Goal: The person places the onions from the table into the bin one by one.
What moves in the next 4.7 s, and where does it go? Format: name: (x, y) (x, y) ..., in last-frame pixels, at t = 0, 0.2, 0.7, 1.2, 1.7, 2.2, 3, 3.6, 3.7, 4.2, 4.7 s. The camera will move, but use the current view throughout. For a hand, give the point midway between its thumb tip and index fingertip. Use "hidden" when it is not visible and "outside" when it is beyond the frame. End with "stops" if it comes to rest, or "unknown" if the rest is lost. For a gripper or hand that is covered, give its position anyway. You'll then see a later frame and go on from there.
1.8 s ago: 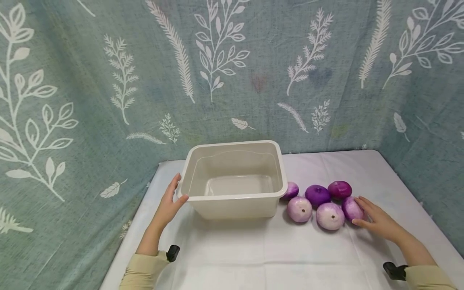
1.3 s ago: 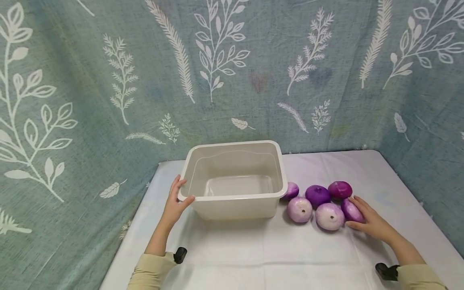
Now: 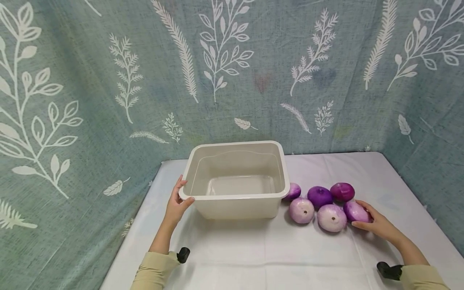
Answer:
pale purple onion: (356, 212) (357, 212) (360, 211) (365, 203) (365, 180) (351, 158) (296, 146) (260, 150) (255, 151) (253, 192) (253, 192)
right hand: (345, 211) (346, 210) (349, 209) (354, 201) (354, 179) (339, 156) (286, 145) (250, 149) (245, 149) (235, 147) (262, 143)

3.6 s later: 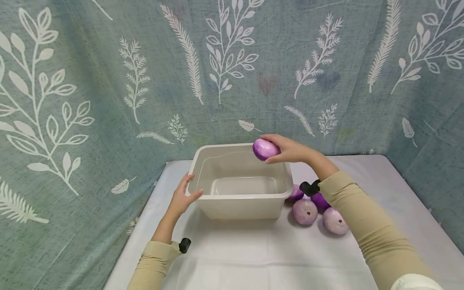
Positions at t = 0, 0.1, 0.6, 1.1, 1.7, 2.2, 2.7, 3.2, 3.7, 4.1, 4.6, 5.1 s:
pale purple onion: (265, 150) (261, 151) (258, 191) stops
purple and white onion: (304, 212) (304, 212) (304, 212) (304, 212) (304, 212) (304, 212) (301, 212) (298, 213) (301, 213) (309, 206) (315, 190) (296, 223)
right hand: (255, 149) (250, 150) (240, 148) (266, 144) (295, 179) (295, 202) (292, 211) (287, 212) (290, 212) (298, 205) (305, 187) (293, 206)

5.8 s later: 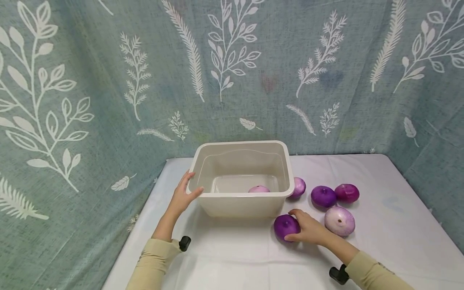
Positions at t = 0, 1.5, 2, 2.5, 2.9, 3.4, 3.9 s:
purple and white onion: (286, 228) (312, 199) (320, 174) (312, 155) (291, 144) (263, 145) (251, 184)
right hand: (278, 224) (303, 197) (310, 171) (301, 150) (281, 140) (253, 142) (246, 145)

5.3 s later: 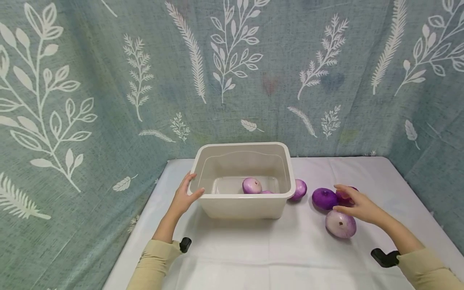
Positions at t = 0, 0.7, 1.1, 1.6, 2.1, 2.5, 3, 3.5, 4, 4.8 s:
large pale purple onion: (341, 224) (339, 224) (342, 224) (343, 214) (342, 199) (336, 186) (322, 165) (305, 157) (278, 155) (217, 190)
right hand: (325, 197) (325, 219) (329, 219) (330, 210) (331, 196) (324, 182) (310, 163) (292, 153) (266, 151) (267, 150)

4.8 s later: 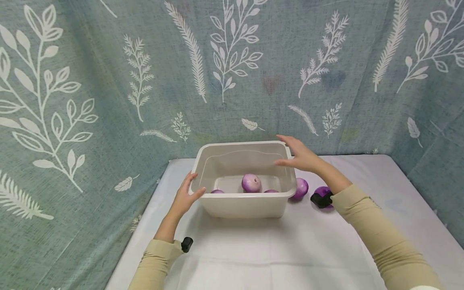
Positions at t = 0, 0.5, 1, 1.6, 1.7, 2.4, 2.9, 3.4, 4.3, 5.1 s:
magenta onion: (349, 194) (349, 194) (349, 194) (349, 193) (349, 193) (349, 192) (351, 191) (351, 180) (329, 147) (297, 133)
right hand: (268, 149) (318, 159) (328, 189) (340, 190) (339, 191) (338, 191) (340, 189) (340, 177) (319, 145) (285, 132)

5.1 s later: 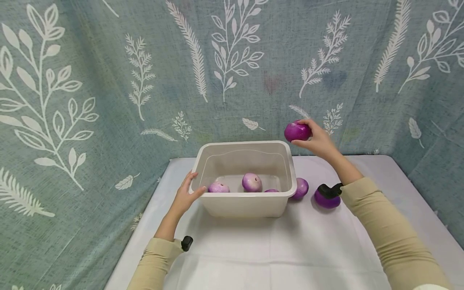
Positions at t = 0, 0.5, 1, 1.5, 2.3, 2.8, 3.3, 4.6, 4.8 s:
magenta onion: (297, 133) (273, 139) (243, 191) stops
dark purple onion: (327, 198) (327, 198) (327, 198) (327, 198) (327, 198) (327, 197) (327, 198) (330, 190) (330, 187)
right hand: (286, 132) (262, 139) (265, 142) (288, 145) (318, 176) (320, 193) (319, 196) (319, 187) (320, 184)

